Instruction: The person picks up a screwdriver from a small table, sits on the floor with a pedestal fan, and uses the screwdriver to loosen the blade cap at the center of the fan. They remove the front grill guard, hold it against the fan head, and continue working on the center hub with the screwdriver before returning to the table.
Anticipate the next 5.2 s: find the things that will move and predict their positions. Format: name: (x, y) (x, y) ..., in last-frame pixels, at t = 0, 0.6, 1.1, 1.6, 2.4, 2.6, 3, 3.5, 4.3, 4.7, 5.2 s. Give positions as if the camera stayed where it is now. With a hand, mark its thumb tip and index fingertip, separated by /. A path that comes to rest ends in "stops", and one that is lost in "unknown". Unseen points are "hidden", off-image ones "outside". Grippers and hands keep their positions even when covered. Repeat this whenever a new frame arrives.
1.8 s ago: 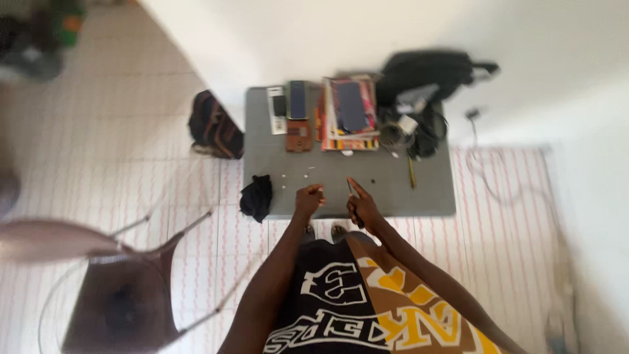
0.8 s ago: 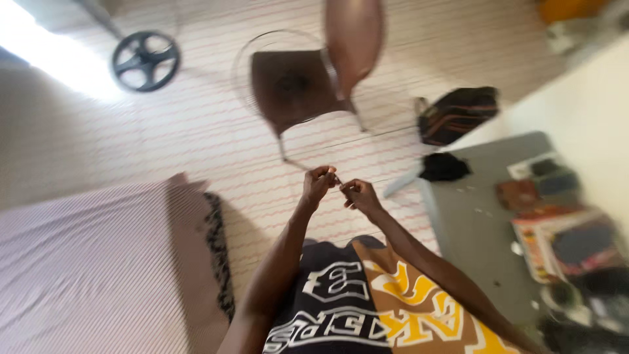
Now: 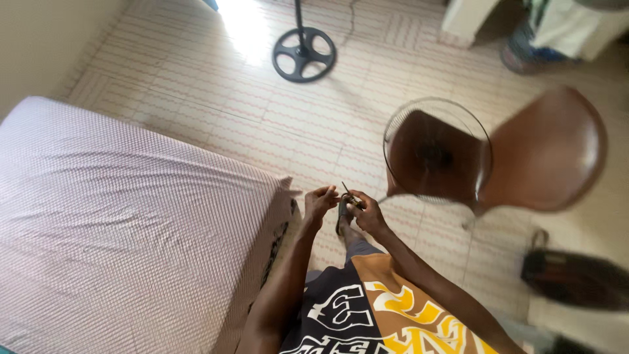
black and yellow screwdriver: (354, 200) (344, 100) (328, 41) (272, 4) outside outside outside outside outside outside outside
left hand: (336, 179)/(339, 182) (326, 90)/(327, 95) (322, 43)/(327, 52) (268, 8)/(275, 13) outside outside outside outside outside outside outside
right hand: (345, 201)/(344, 186) (330, 94)/(331, 102) (315, 32)/(316, 40) outside/(260, 4) outside outside outside outside outside outside outside

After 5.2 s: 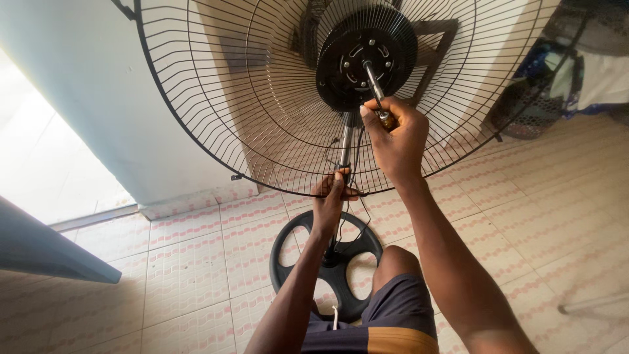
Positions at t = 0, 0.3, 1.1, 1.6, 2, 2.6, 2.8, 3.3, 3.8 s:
black and yellow screwdriver: (384, 115) (382, 115) (379, 114) (374, 119) (377, 118) (371, 120) (369, 120) (380, 110) (392, 122)
black wire rear fan grill: (362, 67) (362, 64) (360, 66) (359, 66) (362, 64) (358, 62) (354, 63) (347, 71) (348, 73)
left hand: (338, 173)/(350, 167) (340, 172)/(352, 167) (339, 172)/(350, 166) (339, 168)/(350, 164) (340, 169)/(350, 163) (343, 166)/(354, 168) (346, 177)/(352, 197) (349, 101)/(351, 91) (355, 108)/(356, 97)
right hand: (361, 108)/(365, 109) (361, 106)/(364, 106) (360, 104)/(365, 106) (359, 105)/(363, 101) (361, 101)/(366, 99) (355, 106)/(359, 99) (355, 105)/(357, 101) (360, 97)/(366, 103) (378, 110)/(372, 126)

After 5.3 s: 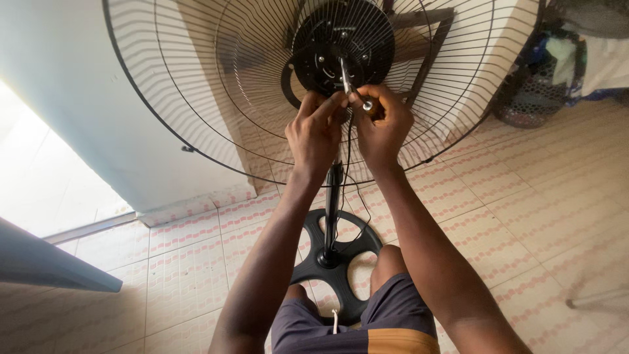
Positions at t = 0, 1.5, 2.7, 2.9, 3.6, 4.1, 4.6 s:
black and yellow screwdriver: (367, 105) (416, 107) (400, 123) (397, 121) (388, 118) (386, 118) (378, 116)
black wire rear fan grill: (326, 79) (331, 71) (353, 60) stops
small silver screw: hidden hidden (361, 104) (357, 102) (354, 97) (351, 97) (350, 94)
left hand: (340, 105)/(344, 93) (290, 188)/(313, 184) (226, 136)/(250, 141) (217, 136)/(243, 139) (216, 141)/(240, 144) (213, 141)/(237, 144) (211, 136)/(235, 140)
right hand: (353, 94)/(359, 94) (388, 95)/(392, 103) (366, 106)/(367, 104) (359, 103)/(363, 98) (354, 101)/(356, 100) (351, 100)/(357, 102) (349, 98)/(354, 98)

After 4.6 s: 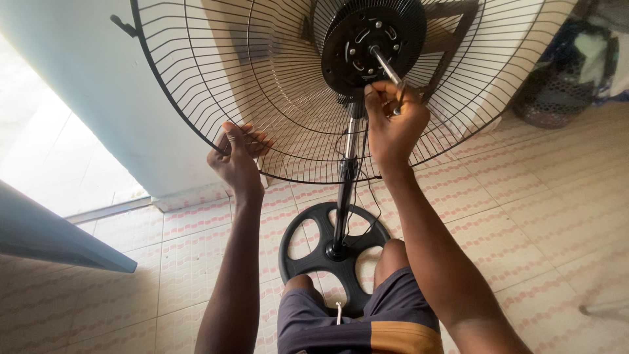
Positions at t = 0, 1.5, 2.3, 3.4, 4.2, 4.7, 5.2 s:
left hand: (227, 124)/(250, 129) (226, 121)/(251, 128) (227, 118)/(252, 126) (221, 115)/(247, 123) stops

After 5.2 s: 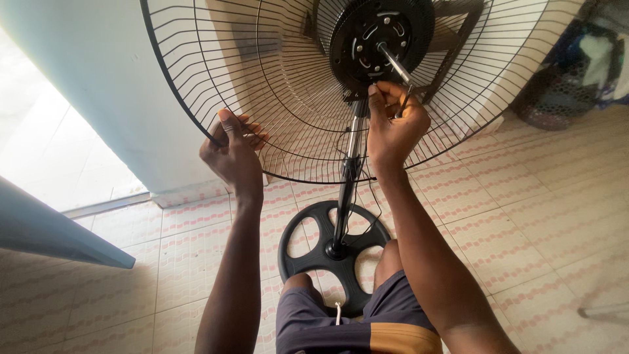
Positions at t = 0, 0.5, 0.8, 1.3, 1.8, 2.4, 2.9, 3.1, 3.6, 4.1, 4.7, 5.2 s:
black and yellow screwdriver: (399, 113) (393, 108) (388, 117) (398, 104) (390, 108) (393, 161) (407, 144) (406, 123) (409, 124) (409, 124) (410, 114) (408, 112)
right hand: (373, 89)/(378, 87) (373, 81)/(377, 88) (373, 89)/(376, 84) (372, 84)/(378, 84) (372, 82)/(379, 85) (408, 115)/(408, 132) (397, 145)/(419, 126) (405, 143)/(413, 119) (409, 129)/(412, 117) (410, 128)/(413, 119) (418, 111)/(426, 100) (412, 110)/(426, 87)

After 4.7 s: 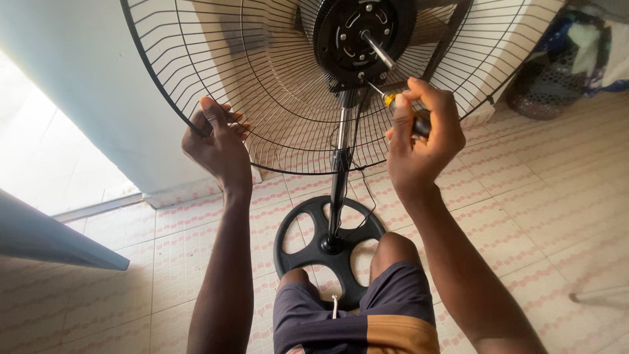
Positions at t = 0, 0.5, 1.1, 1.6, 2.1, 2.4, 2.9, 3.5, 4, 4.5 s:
black and yellow screwdriver: (392, 101) (390, 100) (389, 99) (384, 100) (384, 94) (383, 95) (381, 95) (389, 91) (398, 114) (410, 177)
left hand: (206, 99)/(231, 114) (205, 96)/(230, 113) (204, 93)/(230, 108) (205, 89)/(230, 103) (204, 89)/(228, 106) (203, 89)/(228, 105) (202, 90)/(229, 107) (203, 86)/(227, 102) (201, 89)/(228, 102) (211, 109)/(211, 102)
right hand: (400, 98)/(408, 86) (394, 97)/(407, 73) (396, 98)/(397, 82) (394, 107)/(397, 76) (388, 103)/(398, 79) (392, 107)/(414, 69) (381, 106)/(390, 82) (388, 86)/(413, 57) (405, 119)/(406, 106) (424, 175)/(414, 174)

